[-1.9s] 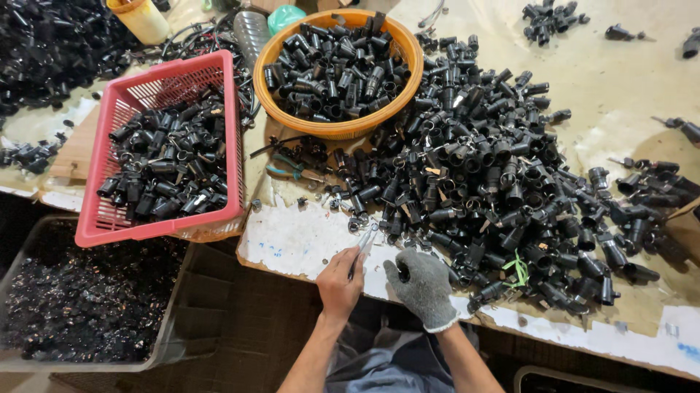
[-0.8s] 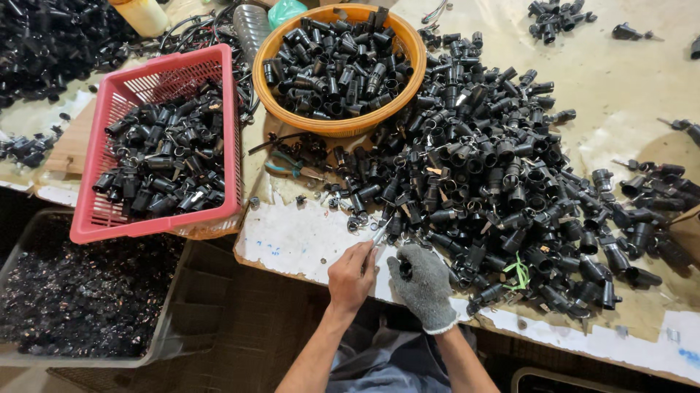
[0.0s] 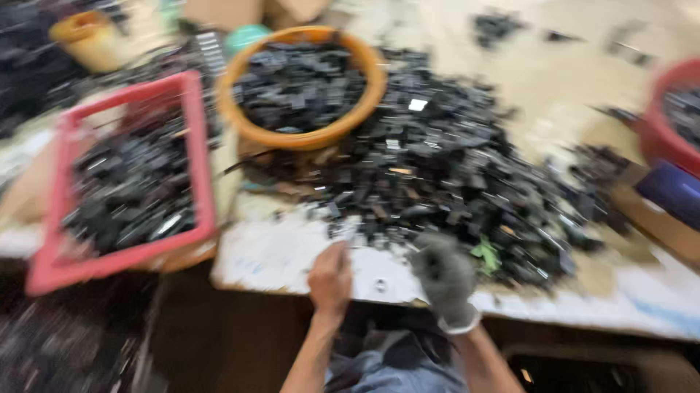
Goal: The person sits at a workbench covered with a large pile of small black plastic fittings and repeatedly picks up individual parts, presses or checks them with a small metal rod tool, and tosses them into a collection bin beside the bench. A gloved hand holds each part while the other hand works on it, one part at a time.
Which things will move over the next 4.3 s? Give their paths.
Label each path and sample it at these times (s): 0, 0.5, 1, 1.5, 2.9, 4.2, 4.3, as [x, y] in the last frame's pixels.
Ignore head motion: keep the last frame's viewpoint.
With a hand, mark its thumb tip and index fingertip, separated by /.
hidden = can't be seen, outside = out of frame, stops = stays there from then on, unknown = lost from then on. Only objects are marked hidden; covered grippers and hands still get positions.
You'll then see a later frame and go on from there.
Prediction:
black cylindrical fitting: hidden hidden [385, 264] [397, 265] [409, 256] [411, 257] [413, 263]
right hand: [413, 252]/[422, 245] outside [370, 262]/[369, 245] [384, 253]/[388, 251] [391, 245]/[405, 234] [400, 258]/[406, 236] [400, 269]/[407, 240]

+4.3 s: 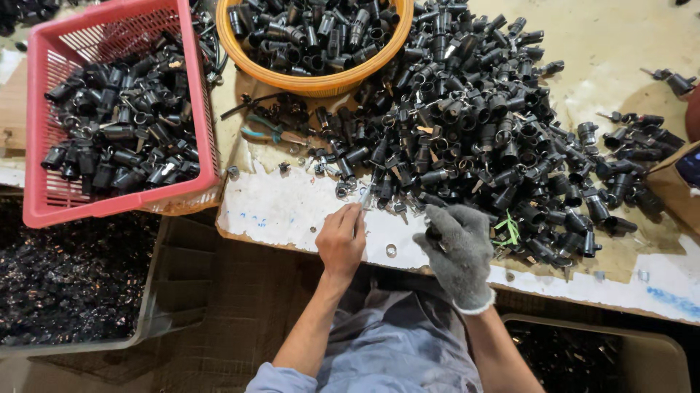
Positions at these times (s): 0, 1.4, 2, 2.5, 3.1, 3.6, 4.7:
silver metal rod tool: [364, 202] [363, 199] [361, 200] [361, 198] [361, 197] [362, 199] [357, 214]
black cylindrical fitting: [433, 234] [422, 240] [422, 236] [421, 236] [416, 236] [415, 235] [431, 235]
left hand: [360, 214]/[358, 203] [363, 214]/[360, 205] [362, 216]/[360, 206] [361, 215]/[360, 205] [359, 212]/[357, 203] [361, 211]/[357, 202] [406, 222]/[409, 202]
right hand: [417, 238]/[430, 209] [401, 230]/[413, 234] [401, 229]/[412, 230] [400, 229]/[411, 230] [398, 228]/[410, 230] [397, 228]/[407, 229] [413, 225]/[421, 226]

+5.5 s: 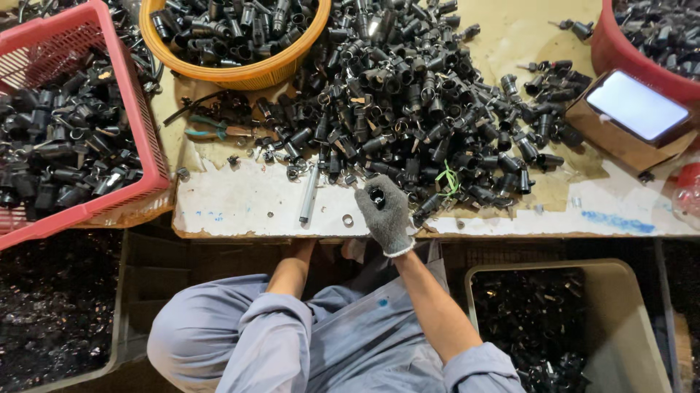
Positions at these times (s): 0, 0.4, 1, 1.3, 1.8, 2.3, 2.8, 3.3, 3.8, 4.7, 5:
black cylindrical fitting: [376, 196] [378, 196] [385, 200] [390, 200] [382, 260] hidden hidden hidden hidden hidden hidden
small round black insert: hidden hidden hidden [341, 233] [317, 211] [264, 195] [271, 180] [269, 184] [265, 192] stops
left hand: [355, 192]/[354, 181] [360, 203]/[358, 194] [353, 247]/[364, 254] [331, 225]/[337, 228] [304, 206]/[311, 207] [275, 172]/[272, 173] [272, 172]/[266, 170] [273, 169]/[267, 170] [273, 165]/[267, 168] [279, 172]/[273, 173] [275, 166]/[269, 169]
right hand: [359, 192]/[367, 190] [360, 192]/[366, 193] [367, 194]/[369, 194] [372, 194]/[375, 195] [362, 251]/[367, 249] [344, 259]/[344, 258] [329, 276]/[340, 274] [331, 278]/[339, 278] [344, 261]/[345, 256] [347, 261]/[350, 251] [333, 252]/[331, 245]

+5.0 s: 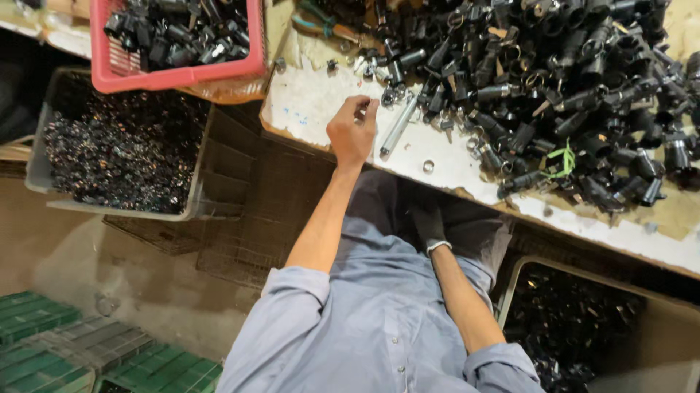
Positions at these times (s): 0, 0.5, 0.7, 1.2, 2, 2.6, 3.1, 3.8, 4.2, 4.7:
small round black insert: [362, 110] [351, 28] hidden hidden hidden hidden hidden hidden hidden hidden
black cylindrical fitting with metal core: hidden hidden hidden hidden hidden hidden hidden [535, 168] [508, 188] [470, 166]
left hand: [380, 86]/[373, 87] outside outside [360, 103]/[358, 94] [367, 104]/[364, 99] [366, 105]/[364, 103] [368, 105]/[367, 101] stops
right hand: [399, 192]/[398, 184] [414, 187]/[408, 186] [417, 188]/[413, 187] [409, 194]/[409, 185] [372, 213]/[368, 199] [411, 177]/[412, 164] [498, 140]/[527, 131] [512, 152]/[536, 151] [481, 169]/[496, 165] [437, 156]/[464, 144]

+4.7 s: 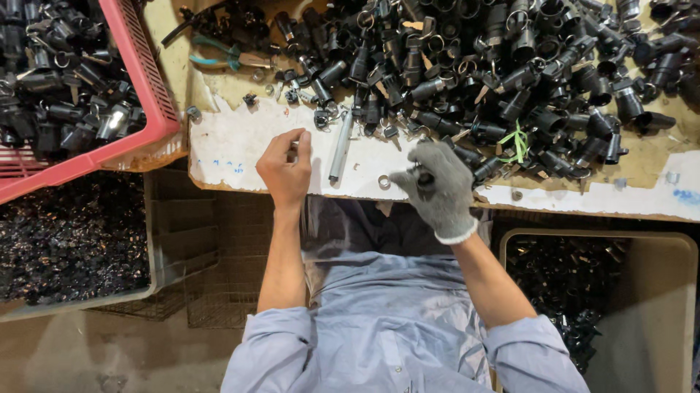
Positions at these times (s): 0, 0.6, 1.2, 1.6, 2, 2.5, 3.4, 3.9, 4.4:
silver metal rod tool: [340, 146] [340, 148] [316, 138] [352, 182] [422, 179] [429, 173] [436, 161] [434, 161] [444, 177]
black cylindrical fitting with metal core: [424, 178] [457, 150] [416, 168] [441, 162] [447, 155] [448, 154] [445, 152] [444, 157] [455, 154]
left hand: [305, 133]/[302, 131] [347, 159]/[338, 145] [305, 147]/[302, 136] [349, 190]/[346, 175] [413, 203]/[410, 183] [426, 200]/[429, 177] [434, 187]/[436, 162] [426, 173]/[433, 155] [437, 197]/[451, 170]
right hand: [387, 175]/[411, 157] [469, 163]/[430, 136] [382, 174]/[406, 135] [418, 144]/[429, 141] [424, 142]/[441, 141] [425, 142]/[441, 138] [428, 153]/[442, 140] [431, 148]/[442, 141] [440, 137]/[455, 143]

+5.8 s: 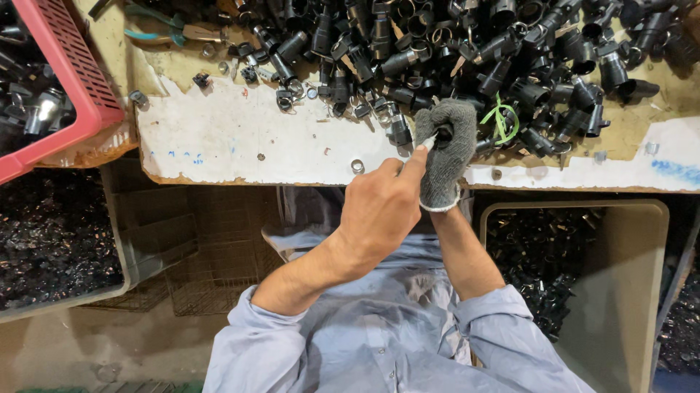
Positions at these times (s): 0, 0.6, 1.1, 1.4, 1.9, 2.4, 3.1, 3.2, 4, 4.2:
silver metal rod tool: [425, 147] [428, 144] [425, 146] [312, 108] [313, 110] [312, 118] [315, 118] [314, 121] [321, 116] [318, 112]
black cylindrical fitting with metal core: [442, 134] [444, 133] [440, 132] [450, 138] [455, 150] [452, 129] [688, 113] [663, 118] [400, 156] [365, 174]
left hand: [409, 185]/[421, 146] [408, 180]/[425, 141] [410, 181]/[422, 147] [317, 122]/[310, 97] [315, 123]/[307, 102] [314, 124]/[308, 106] [316, 125]/[310, 105] stops
right hand: [420, 121]/[433, 118] [426, 129]/[436, 121] [419, 124]/[433, 120] [423, 117]/[432, 124] [438, 137]/[446, 121] [451, 133]/[460, 124] outside/[661, 104] [680, 149]/[637, 114] [403, 171]/[393, 137] [369, 195]/[356, 161]

